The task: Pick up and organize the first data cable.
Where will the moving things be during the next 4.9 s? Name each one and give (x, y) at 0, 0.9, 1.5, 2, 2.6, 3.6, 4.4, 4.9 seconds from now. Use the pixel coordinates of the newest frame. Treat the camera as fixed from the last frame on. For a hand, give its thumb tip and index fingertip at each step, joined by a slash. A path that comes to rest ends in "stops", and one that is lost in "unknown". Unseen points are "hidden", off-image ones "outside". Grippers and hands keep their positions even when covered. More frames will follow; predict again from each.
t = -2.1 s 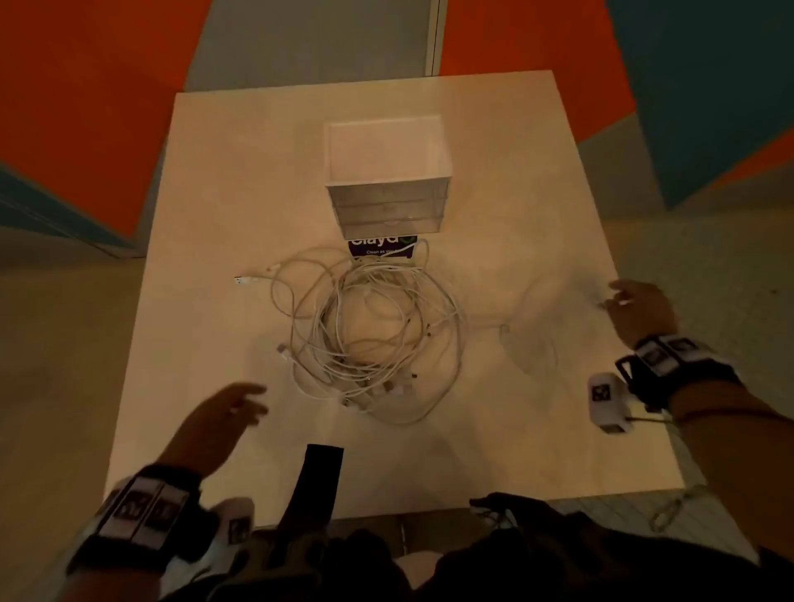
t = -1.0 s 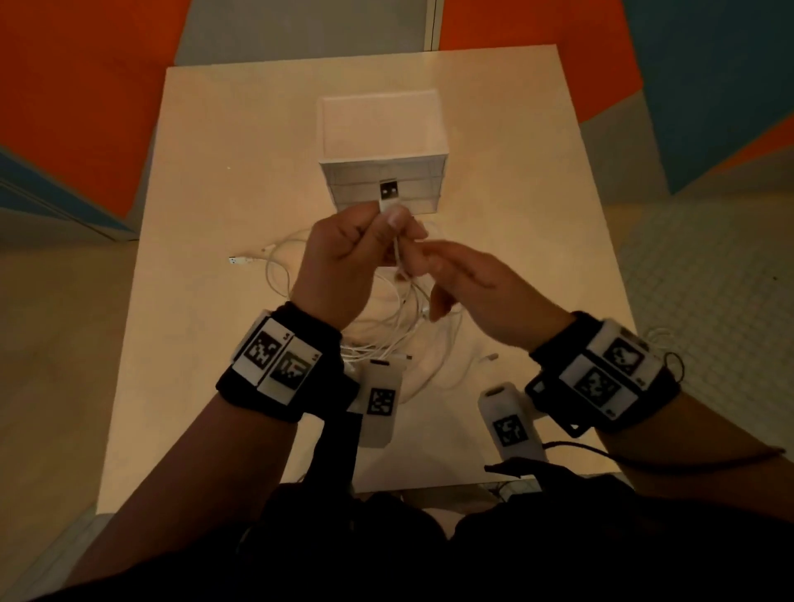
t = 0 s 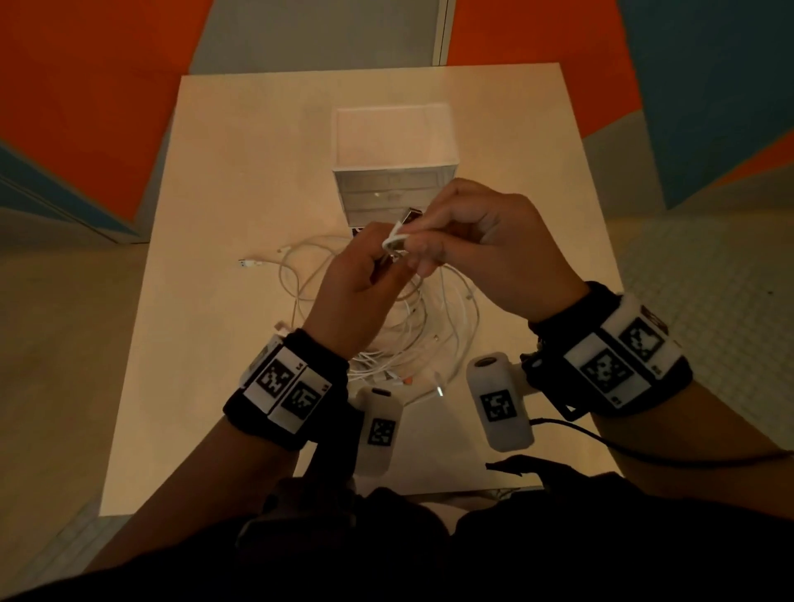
bunch of white data cables: (399, 304) (381, 302) (383, 305) (390, 312) (392, 309) (371, 305) (382, 314) (373, 324)
left hand: (420, 249)/(419, 249) (362, 207)/(386, 214) (364, 238)/(371, 243) (382, 243)/(390, 269) (392, 254)/(391, 259) (326, 154)/(345, 181) (313, 226)/(355, 252) (308, 253)/(337, 271)
right hand: (411, 237)/(399, 227) (437, 267)/(427, 246) (418, 253)/(401, 259) (405, 264)/(391, 269) (414, 255)/(402, 274) (423, 276)/(409, 285) (563, 350)/(542, 324) (425, 328)/(399, 311)

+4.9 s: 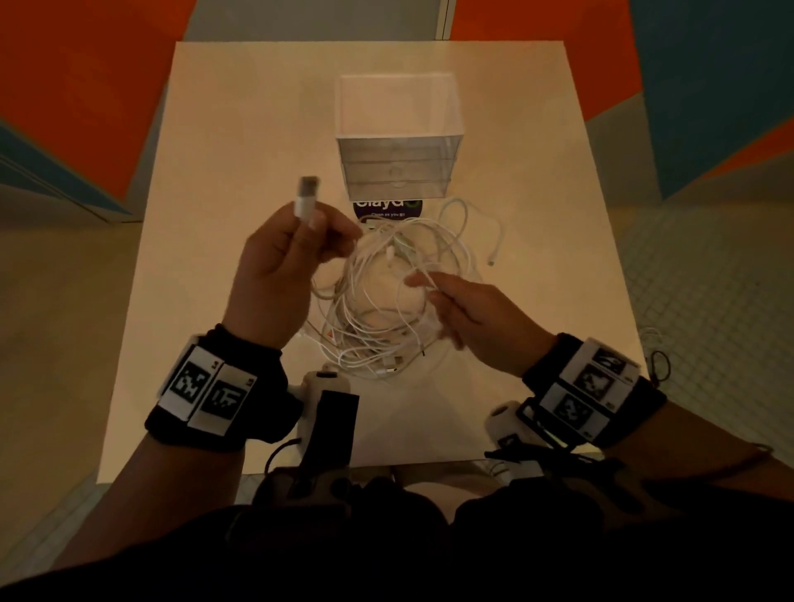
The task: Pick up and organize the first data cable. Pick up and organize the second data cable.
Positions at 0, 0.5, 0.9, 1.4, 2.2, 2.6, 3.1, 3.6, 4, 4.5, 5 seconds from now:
bunch of white data cables: (378, 288) (373, 295) (367, 292) (388, 292) (385, 282) (403, 286) (398, 292) (392, 287) (405, 284) (389, 287) (373, 276)
left hand: (317, 207)/(347, 225) (295, 227)/(323, 259) (290, 227)/(316, 254) (377, 223)/(400, 220) (372, 212)/(378, 184) (424, 243)/(411, 255) (404, 227)/(399, 230) (375, 217)/(384, 227) (408, 228)/(413, 235) (381, 195)/(390, 213) (327, 173)/(345, 188)
right hand: (430, 292)/(404, 277) (427, 299)/(423, 312) (425, 321)/(423, 323) (382, 217)/(383, 209) (428, 245)/(433, 263) (417, 213)/(402, 235) (415, 251)/(408, 241) (448, 249)/(437, 253) (424, 206)/(415, 204) (393, 251)/(382, 218) (429, 261)/(418, 262)

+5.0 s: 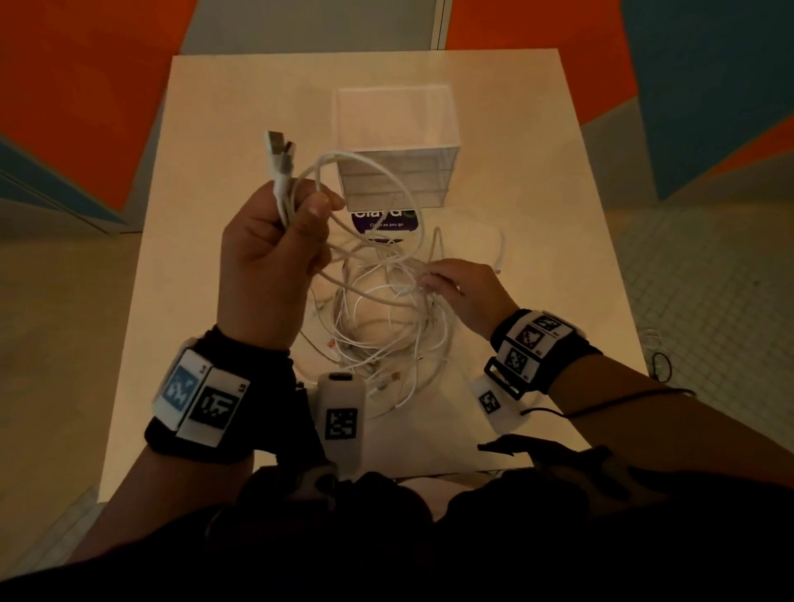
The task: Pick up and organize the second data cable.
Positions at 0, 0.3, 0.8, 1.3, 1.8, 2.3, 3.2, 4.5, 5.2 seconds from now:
bunch of white data cables: (372, 292) (385, 290) (402, 294) (378, 284) (389, 304) (399, 304) (404, 321) (366, 321) (355, 346)
left hand: (324, 195)/(342, 211) (355, 212)/(355, 234) (390, 231)/(381, 261) (359, 190)/(367, 203) (367, 235)/(351, 254) (399, 244)/(375, 273) (421, 257)/(402, 285) (299, 257)/(328, 281) (238, 280)/(259, 320)
right hand: (428, 274)/(417, 274) (420, 213)/(403, 214) (391, 222)/(391, 220) (410, 279)/(405, 290) (411, 251)/(395, 254) (403, 236)/(389, 240) (420, 254)/(410, 244) (565, 334)/(572, 354) (589, 344)/(594, 334)

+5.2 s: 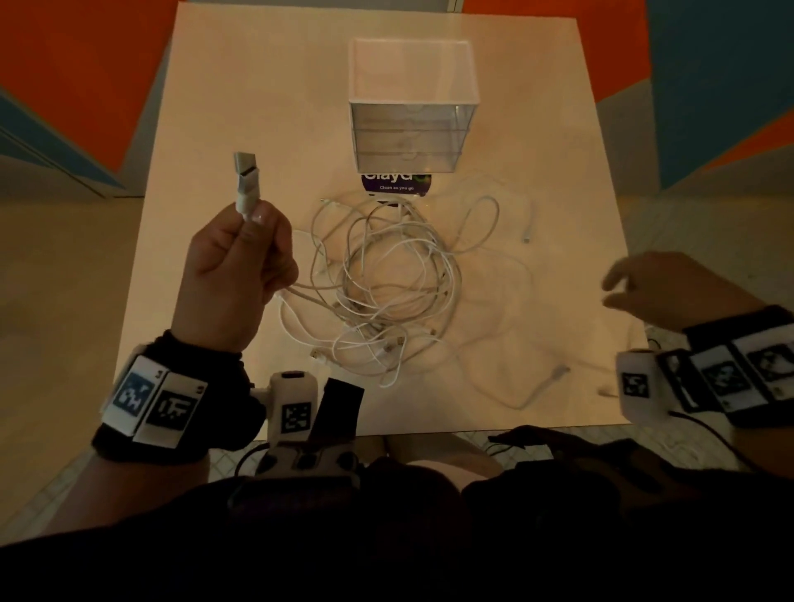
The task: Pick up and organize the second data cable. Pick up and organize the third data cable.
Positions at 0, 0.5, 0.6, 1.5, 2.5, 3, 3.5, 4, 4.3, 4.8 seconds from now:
bunch of white data cables: (378, 279) (367, 285) (367, 284) (391, 261) (374, 241) (410, 244) (380, 238) (412, 243) (400, 242) (385, 243)
left hand: (265, 203)/(285, 245) (263, 231)/(283, 268) (268, 234)/(287, 270) (351, 215)/(363, 200) (268, 120)/(295, 151) (412, 192)/(412, 199) (337, 99)/(372, 129) (407, 177)/(392, 213) (390, 137)/(397, 167) (352, 128)/(376, 134)
right hand: (599, 304)/(603, 295) (394, 344)/(397, 342) (390, 352)/(390, 345) (396, 200)/(387, 194) (441, 244)/(442, 264) (401, 147)/(389, 178) (415, 233)/(409, 247) (418, 131)/(398, 152) (421, 163)/(401, 147) (423, 210)/(421, 228)

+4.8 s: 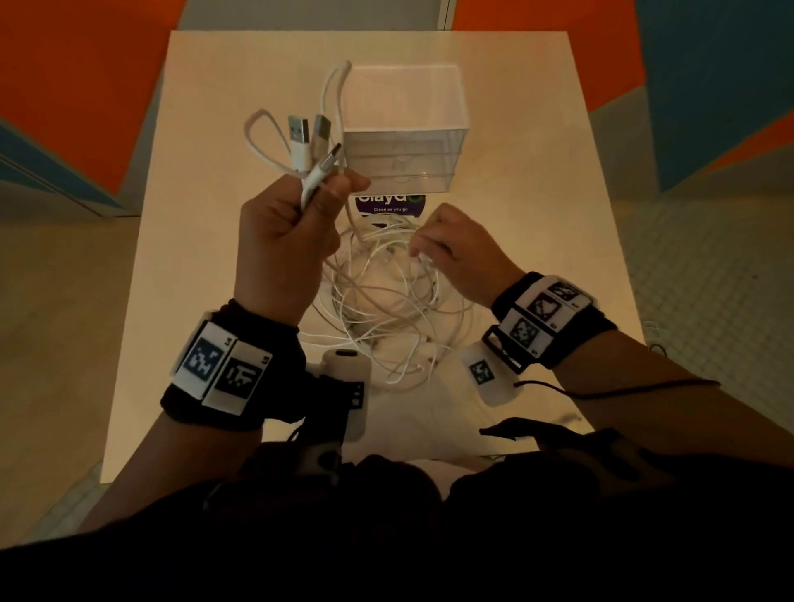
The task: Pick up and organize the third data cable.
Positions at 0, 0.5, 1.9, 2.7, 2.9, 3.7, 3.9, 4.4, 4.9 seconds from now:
bunch of white data cables: (376, 279) (389, 302) (393, 294) (386, 297) (389, 296) (399, 294) (401, 294) (385, 303) (363, 276)
left hand: (336, 175)/(360, 181) (409, 216)/(424, 233) (364, 251)/(374, 283) (347, 241)/(360, 277) (342, 253)/(354, 283) (362, 243)/(379, 241) (391, 245)/(390, 242) (371, 203)/(395, 222) (304, 155)/(318, 176)
right hand: (415, 240)/(414, 257) (402, 270)/(388, 272) (470, 197)/(452, 209) (419, 345)/(414, 352) (420, 373)/(420, 376) (402, 237)/(391, 225) (393, 236)/(391, 212) (376, 275)/(365, 278) (424, 262)/(410, 258)

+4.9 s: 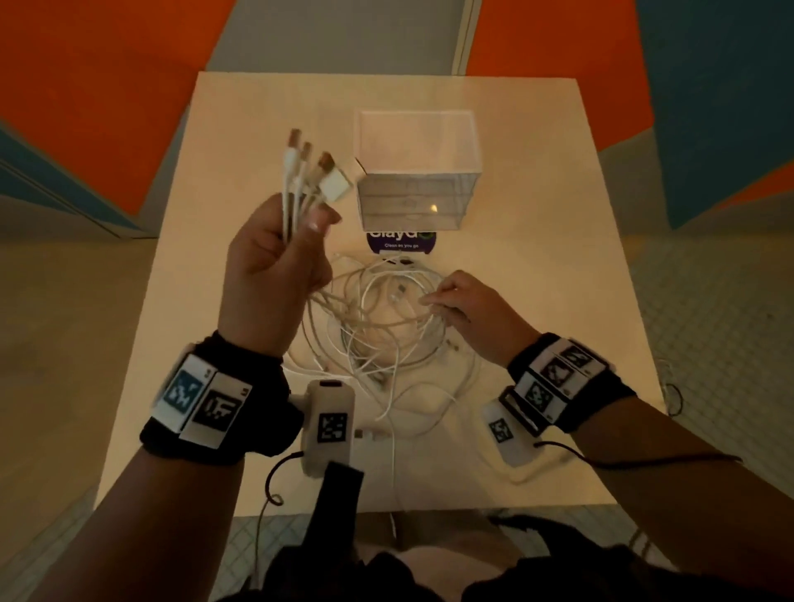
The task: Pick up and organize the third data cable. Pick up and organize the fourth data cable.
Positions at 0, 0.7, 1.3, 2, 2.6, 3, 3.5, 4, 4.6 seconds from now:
bunch of white data cables: (372, 320) (399, 315) (373, 297) (397, 288) (378, 286) (394, 293) (385, 306) (398, 312) (394, 317)
left hand: (320, 207)/(332, 227) (397, 245)/(405, 258) (331, 182)/(340, 196) (381, 215)/(394, 234) (331, 178)/(354, 199) (362, 226)/(375, 243) (326, 240)/(329, 251) (373, 255)/(384, 268) (364, 279)/(366, 301)
right hand: (434, 304)/(420, 299) (415, 234)/(407, 226) (427, 275)/(421, 281) (417, 226)/(402, 200) (400, 283)/(390, 286) (439, 208)/(418, 205) (571, 330)/(556, 338) (522, 263)/(495, 236) (540, 244)/(528, 273)

